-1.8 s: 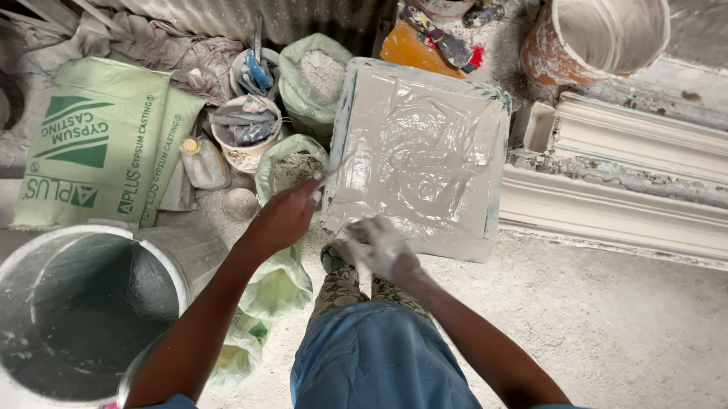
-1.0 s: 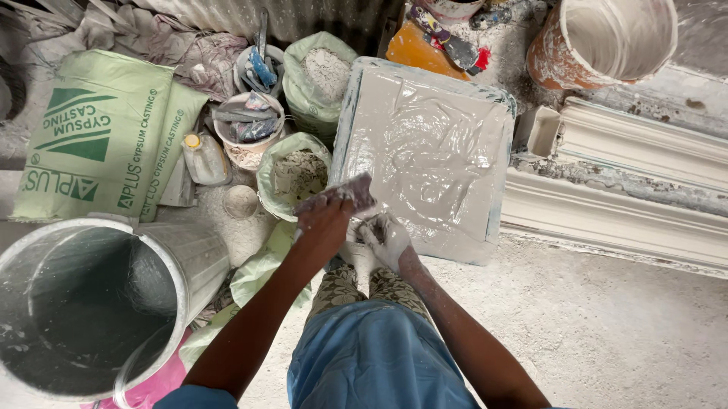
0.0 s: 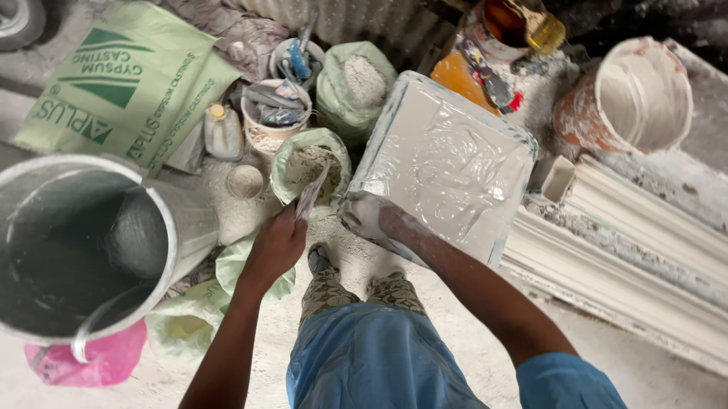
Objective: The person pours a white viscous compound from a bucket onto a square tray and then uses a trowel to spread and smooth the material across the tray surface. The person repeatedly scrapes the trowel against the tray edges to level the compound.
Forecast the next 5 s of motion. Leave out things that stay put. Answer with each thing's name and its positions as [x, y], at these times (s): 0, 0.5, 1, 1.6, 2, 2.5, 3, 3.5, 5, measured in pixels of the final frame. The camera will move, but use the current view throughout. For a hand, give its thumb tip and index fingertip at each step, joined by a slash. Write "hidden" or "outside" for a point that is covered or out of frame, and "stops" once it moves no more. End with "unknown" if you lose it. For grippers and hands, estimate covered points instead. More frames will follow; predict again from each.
purple plaster-stained flat scraper: [312, 192] [332, 227] [363, 218] [365, 202] [304, 210] [354, 206] [355, 201] [372, 158] [363, 217]
left hand: [303, 218]/[302, 206] [341, 264]/[331, 247] [374, 252]/[379, 220] [366, 220]/[364, 203] [309, 234]/[316, 229] [369, 228]/[366, 196] [367, 215]/[356, 194] [374, 174]/[385, 154] [379, 241]/[366, 212]
right hand: [346, 219]/[344, 212] [359, 185]/[348, 184] [413, 215]/[406, 211] [389, 215]/[384, 208] [333, 223]/[327, 217] [383, 220]/[375, 206] [383, 222]/[376, 209] [378, 229]/[375, 218] [336, 177]/[328, 171]

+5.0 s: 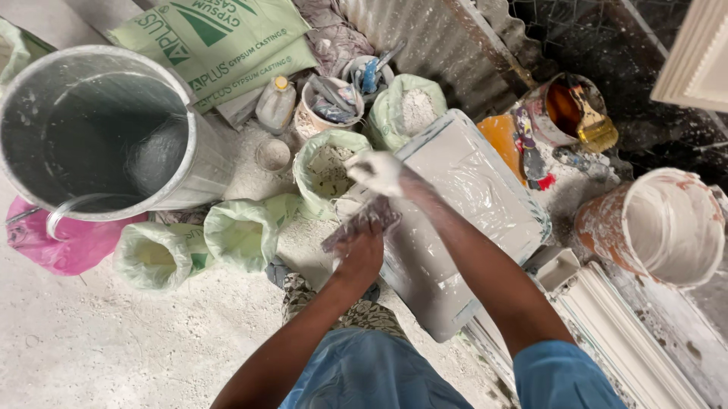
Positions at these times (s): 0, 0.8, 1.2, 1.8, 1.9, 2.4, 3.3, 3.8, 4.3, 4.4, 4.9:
purple plaster-stained flat scraper: [363, 224] [372, 235] [407, 269] [468, 167] [461, 162] [521, 232] [470, 224] [467, 226] [457, 234] [439, 246] [431, 262]
left hand: [367, 253]/[368, 220] [369, 264]/[376, 240] [404, 291]/[409, 271] [467, 189]/[465, 164] [479, 175]/[476, 151] [532, 252]/[536, 224] [454, 237]/[474, 240] [452, 238]/[466, 243] [441, 244]/[458, 252] [432, 256]/[438, 263] [422, 265]/[429, 279]
right hand: [356, 176]/[351, 169] [417, 249]/[413, 236] [430, 260]/[431, 248] [466, 280]/[461, 268] [470, 284]/[468, 273] [478, 302]/[481, 297] [482, 305]/[481, 298] [484, 311]/[481, 305] stops

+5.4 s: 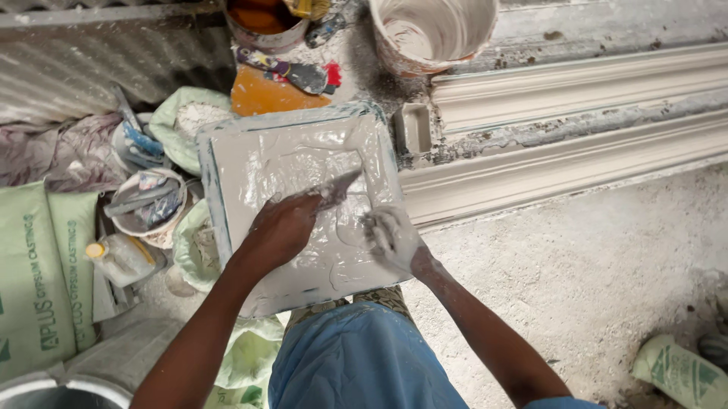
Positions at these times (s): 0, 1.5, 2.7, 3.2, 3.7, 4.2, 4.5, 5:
purple plaster-stained flat scraper: [326, 193] [245, 333] [211, 295] [221, 253] [231, 241] [219, 245] stops
left hand: [308, 218]/[319, 201] [267, 355]/[257, 353] [225, 305]/[211, 284] [225, 276]/[220, 253] [232, 266]/[230, 243] [221, 269]/[217, 248] [218, 270]/[214, 249] [219, 272]/[215, 254]
right hand: [374, 230]/[373, 212] [258, 242]/[256, 231] [251, 177]/[250, 167] [306, 162]/[310, 154] [314, 180]/[314, 166] [297, 212]/[284, 193] [318, 235]/[301, 203] [271, 227]/[267, 212]

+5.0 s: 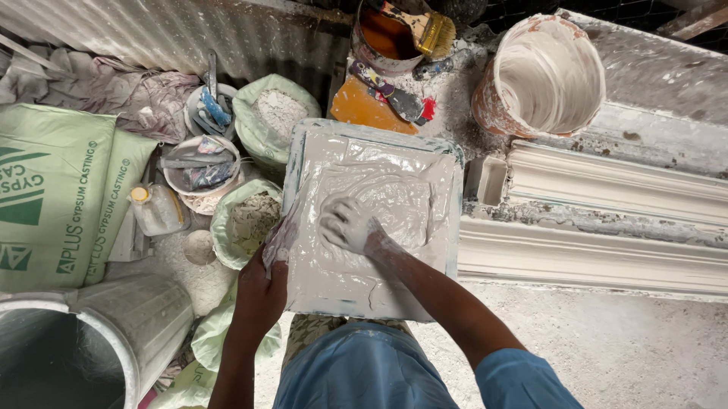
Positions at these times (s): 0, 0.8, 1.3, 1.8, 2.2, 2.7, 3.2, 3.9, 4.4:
purple plaster-stained flat scraper: [283, 233] [292, 227] [313, 220] [296, 227] [281, 236] [267, 245] [279, 239] [303, 233] [320, 231]
left hand: [280, 260]/[278, 242] [287, 253]/[288, 235] [307, 245]/[310, 229] [294, 248]/[296, 235] [278, 260]/[280, 242] [267, 268]/[267, 249] [278, 264]/[280, 261] [301, 256]/[301, 253] [315, 255]/[319, 247]
right hand: [324, 230]/[324, 215] [391, 199]/[394, 191] [400, 217]/[409, 198] [373, 216]/[387, 187] [356, 271]/[341, 253] [330, 257]/[325, 246] [385, 190]/[386, 180] [470, 146]/[456, 165] [424, 197]/[449, 172]

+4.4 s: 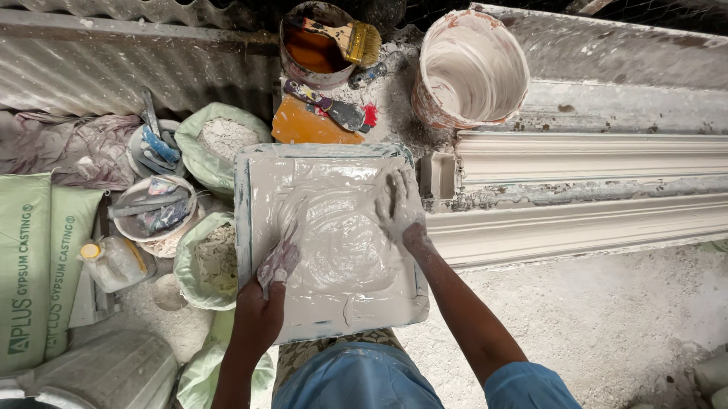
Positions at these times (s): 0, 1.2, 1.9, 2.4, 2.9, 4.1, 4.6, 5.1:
purple plaster-stained flat scraper: [280, 257] [300, 266] [313, 307] [305, 327] [297, 317] [226, 228] [382, 220] [316, 212]
left hand: [278, 283]/[282, 273] [308, 293]/[302, 270] [331, 330]/[315, 314] [328, 348]/[320, 337] [320, 338]/[324, 336] [231, 245]/[226, 229] [349, 236]/[366, 227] [307, 240]/[310, 225]
right hand: [381, 202]/[400, 173] [359, 152]/[356, 149] [314, 189]/[286, 153] [226, 126]/[241, 143] [245, 91]/[257, 117] [318, 138]/[312, 141] [392, 208]/[380, 215] [410, 181]/[407, 200]

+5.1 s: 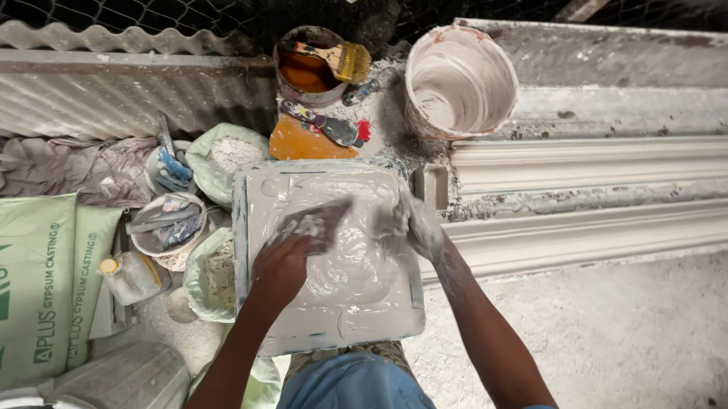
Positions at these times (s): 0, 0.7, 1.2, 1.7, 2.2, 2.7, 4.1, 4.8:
purple plaster-stained flat scraper: [313, 226] [226, 242] [314, 197] [335, 250] [290, 216] [313, 232] [299, 181] [329, 180]
left hand: [305, 253]/[308, 239] [229, 267]/[235, 266] [312, 212]/[317, 201] [320, 257]/[324, 251] [286, 221]/[287, 215] [314, 236]/[323, 231] [279, 189]/[297, 190] [316, 186]/[334, 191]
right hand: [405, 193]/[402, 212] [288, 134]/[276, 149] [329, 163]/[304, 157] [306, 200]/[307, 179] [326, 233]/[314, 210] [328, 211]/[321, 190] [420, 280]/[418, 264] [425, 281]/[421, 267]

